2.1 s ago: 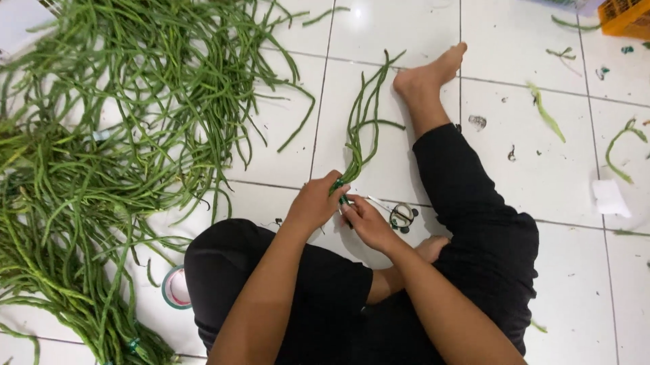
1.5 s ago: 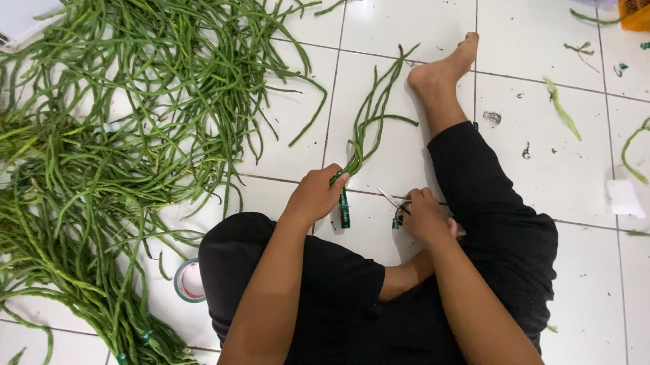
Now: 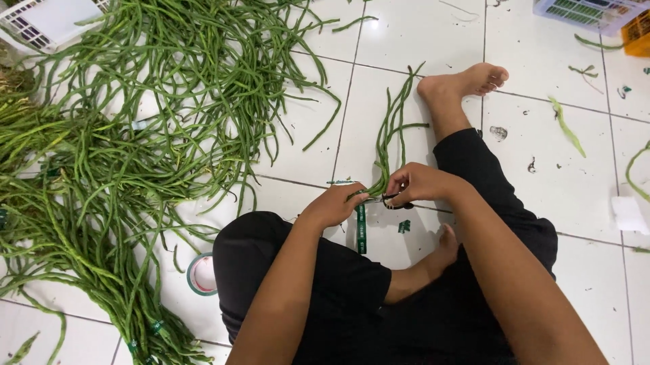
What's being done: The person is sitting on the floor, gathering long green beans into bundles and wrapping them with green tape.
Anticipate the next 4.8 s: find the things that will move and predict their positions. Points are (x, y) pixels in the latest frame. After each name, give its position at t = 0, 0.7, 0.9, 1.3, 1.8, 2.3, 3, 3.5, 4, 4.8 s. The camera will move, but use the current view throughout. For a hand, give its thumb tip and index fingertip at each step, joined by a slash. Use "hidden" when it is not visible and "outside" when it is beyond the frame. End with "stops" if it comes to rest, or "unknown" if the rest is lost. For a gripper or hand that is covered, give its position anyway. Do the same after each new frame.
taped bundle of long green beans: (384, 157) (384, 158) (384, 157) (388, 156) (391, 155) (388, 151) (374, 147) (334, 139) (355, 175) (52, 309)
green printed tape roll: (361, 231) (362, 233) (363, 234) (368, 230) (386, 223) (393, 219) (397, 219) (392, 219) (373, 216) (118, 297)
black-handled scissors: (386, 198) (409, 201) (407, 200) (415, 211) stops
left hand: (363, 193)/(366, 200) (362, 193)/(364, 202) (362, 193)/(366, 203) (374, 205)/(371, 201) (376, 205)/(377, 193) (381, 198)/(378, 184) (349, 175)/(338, 176) (337, 164)/(345, 173) (355, 212)/(358, 222) (95, 352)/(102, 356)
right hand: (393, 207)/(389, 200) (416, 207)/(417, 201) (407, 211)/(399, 202) (368, 225)/(374, 209) (375, 219)/(376, 200) (384, 208)/(381, 198) (392, 208)/(387, 199) (389, 210)/(384, 201) (367, 205)/(362, 197) (113, 313)/(113, 290)

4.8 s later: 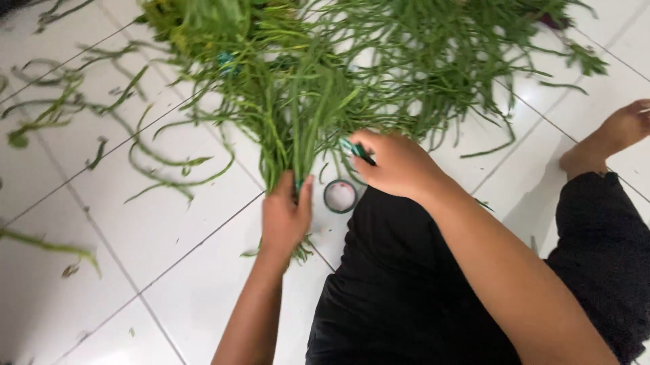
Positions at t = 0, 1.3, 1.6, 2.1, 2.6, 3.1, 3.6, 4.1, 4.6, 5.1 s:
green printed tape roll: (361, 153) (573, 210) (580, 214) (581, 209) (567, 210) (497, 223) (495, 228) (506, 225) stops
small bunch of long green beans: hidden hidden hidden hidden hidden hidden hidden (443, 129) (496, 162) (496, 177)
left hand: (310, 180)/(302, 188) (486, 138)/(451, 120) (483, 141)/(447, 130) (481, 137)/(449, 123) (424, 136)/(412, 127) (433, 134)/(427, 135) (448, 130)/(427, 126) (446, 134)/(434, 128) (504, 178)/(497, 171) (505, 166)/(498, 169)
right hand: (359, 159)/(353, 149) (580, 205)/(577, 196) (575, 213)/(573, 202) (573, 210)/(569, 199) (554, 213)/(556, 200) (499, 223)/(489, 205) (511, 227)/(512, 206) (517, 220)/(509, 206) (529, 210)/(516, 202) (509, 219)/(501, 213)

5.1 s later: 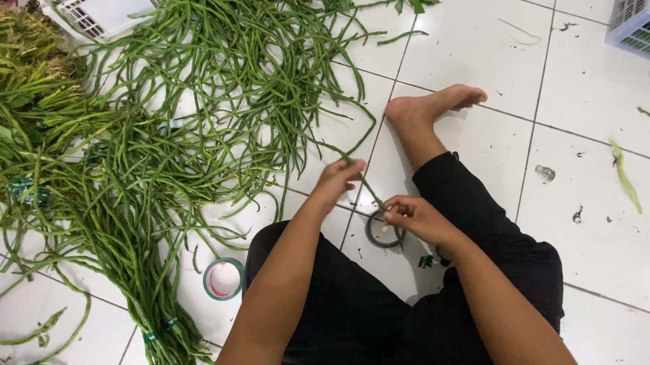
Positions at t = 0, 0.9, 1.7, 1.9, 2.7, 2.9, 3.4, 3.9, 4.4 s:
small bunch of long green beans: (361, 177) (386, 175) (377, 180) (376, 179) (373, 179) (374, 179) (376, 182) (368, 184) (368, 180)
left hand: (363, 163)/(362, 165) (326, 150)/(311, 147) (329, 154)/(327, 157) (329, 145)/(318, 129) (352, 190)/(342, 180) (344, 196)/(334, 186) (290, 135)/(254, 129) (308, 107)/(271, 91) (297, 114)/(261, 91)
right hand: (386, 216)/(379, 211) (390, 211)/(382, 209) (386, 219)/(381, 213) (385, 220)/(381, 215) (386, 222)/(378, 219) (389, 221)/(378, 219) (390, 228)/(381, 222) (389, 228)/(381, 226) (388, 229)/(378, 226)

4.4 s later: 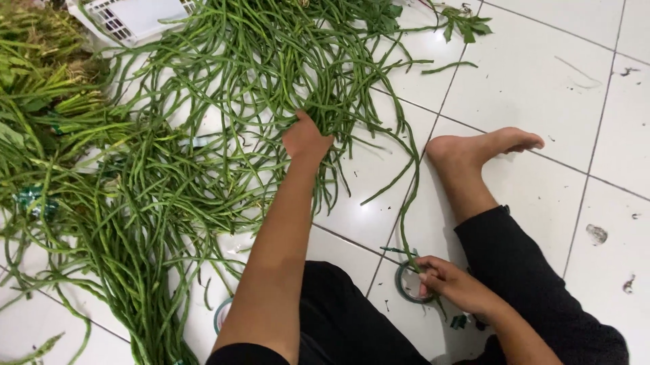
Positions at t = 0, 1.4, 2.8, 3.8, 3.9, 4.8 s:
small bunch of long green beans: (403, 218) (403, 224) (405, 238) (416, 244) (419, 245) (414, 283)
left hand: (329, 138)/(294, 112) (266, 183)/(256, 151) (244, 248)/(226, 238) (239, 251)/(246, 248) (269, 247)/(269, 241) (395, 258)/(392, 258)
right hand: (423, 275)/(410, 269) (422, 272)/(409, 262) (420, 280)/(412, 267) (423, 272)/(413, 271) (420, 271)/(414, 274) (411, 302)/(408, 298)

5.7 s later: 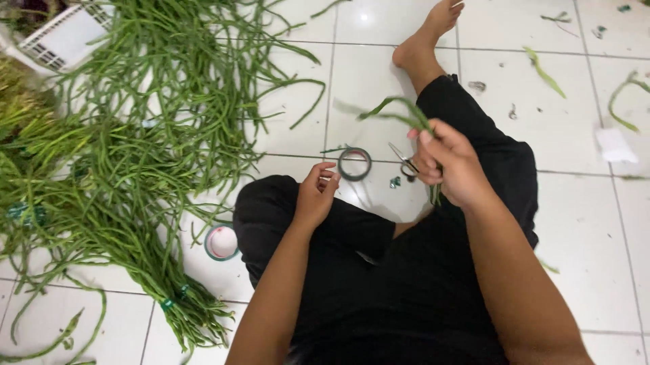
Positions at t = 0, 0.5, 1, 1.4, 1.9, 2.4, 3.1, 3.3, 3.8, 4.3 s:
green printed tape roll: (353, 163) (353, 163) (353, 163) (353, 163) (354, 163) (376, 159) (379, 155) stops
black-handled scissors: (405, 163) (405, 163) (405, 163) (405, 163) (405, 163) (411, 160) (393, 145) stops
small bunch of long green beans: (421, 122) (481, 122) (469, 113) (438, 153) (466, 147) (464, 143) (430, 150) (400, 152) (373, 157) (402, 152)
left hand: (337, 177)/(335, 166) (251, 184)/(215, 176) (253, 270)/(262, 283) (282, 244)/(269, 234) (374, 178)/(359, 168) (406, 164)/(387, 161) (388, 145)/(390, 155) (397, 141)/(414, 149) (366, 133)/(368, 132) (321, 107)/(301, 100)
right hand: (424, 129)/(411, 134) (483, 132)/(468, 133) (466, 131)/(459, 131) (435, 154)/(425, 158) (468, 145)/(450, 143) (458, 153)/(448, 149) (423, 149)/(412, 144) (391, 167)/(384, 164) (391, 197)/(390, 198) (411, 171)/(408, 178)

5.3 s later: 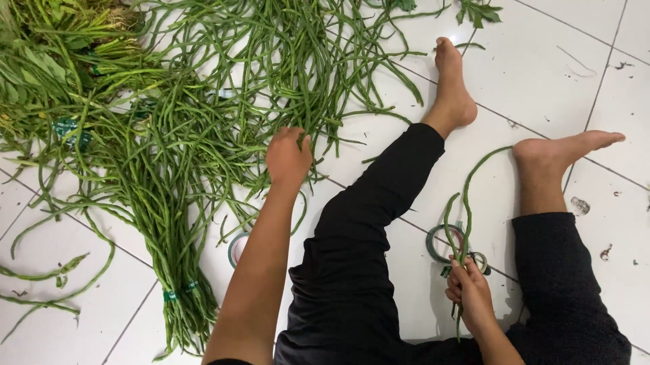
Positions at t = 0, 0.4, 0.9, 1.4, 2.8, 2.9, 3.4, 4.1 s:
small bunch of long green beans: (462, 245) (461, 246) (469, 232) (470, 238) (472, 208) (469, 209) (471, 213) (472, 218)
left hand: (305, 140)/(302, 134) (364, 139)/(360, 139) (481, 240)/(464, 228) (472, 238)/(456, 232) (484, 196)/(463, 163) (457, 213)/(438, 196) (391, 200)/(387, 191) (279, 170)/(271, 159)
right hand: (455, 263)/(447, 258) (457, 257)/(452, 267) (475, 252)/(465, 260) (478, 252)/(466, 260) (461, 244)/(454, 241) (458, 246)/(450, 241) (461, 253)/(459, 251) (458, 256)/(459, 259)

